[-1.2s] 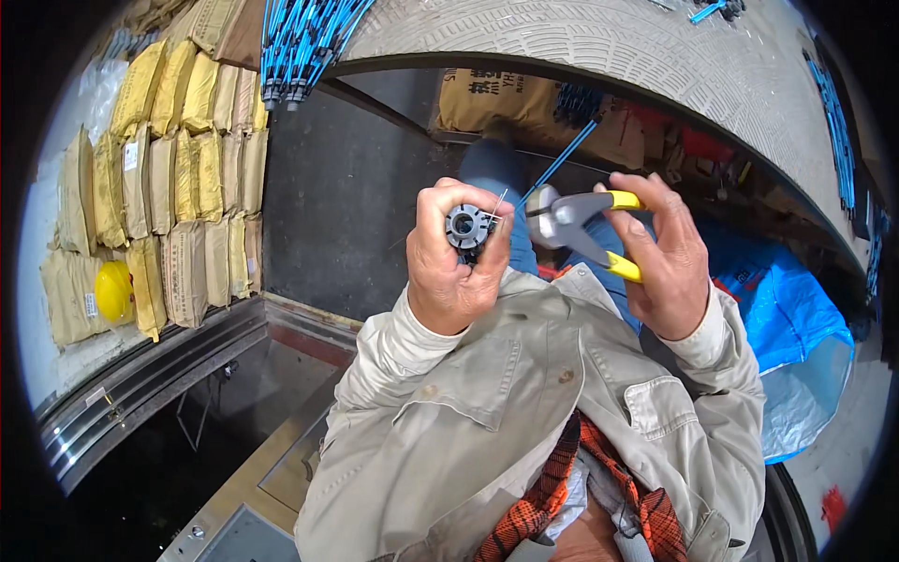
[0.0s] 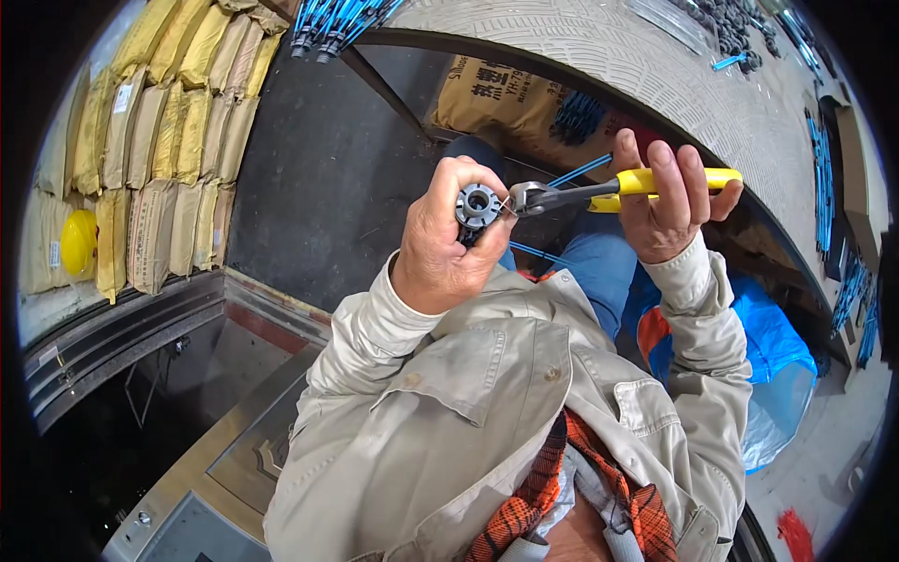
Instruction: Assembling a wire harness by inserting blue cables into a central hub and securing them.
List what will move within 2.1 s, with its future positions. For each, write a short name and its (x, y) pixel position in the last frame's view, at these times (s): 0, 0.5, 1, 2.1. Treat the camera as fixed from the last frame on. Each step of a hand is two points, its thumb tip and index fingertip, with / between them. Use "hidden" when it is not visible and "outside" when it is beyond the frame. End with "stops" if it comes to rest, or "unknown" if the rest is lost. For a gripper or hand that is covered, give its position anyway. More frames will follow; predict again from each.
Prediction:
round black hub with blue rods: (478, 205) (463, 192) (461, 252) (465, 259)
yellow-handled cutting pliers: (597, 194) (576, 183) (576, 262) (574, 295)
left hand: (504, 219)/(497, 192) (491, 211)/(479, 182) (504, 282)/(510, 211) (506, 322)/(530, 236)
right hand: (613, 139)/(620, 148) (585, 140)/(594, 129) (620, 311)/(612, 277) (623, 331)/(598, 272)

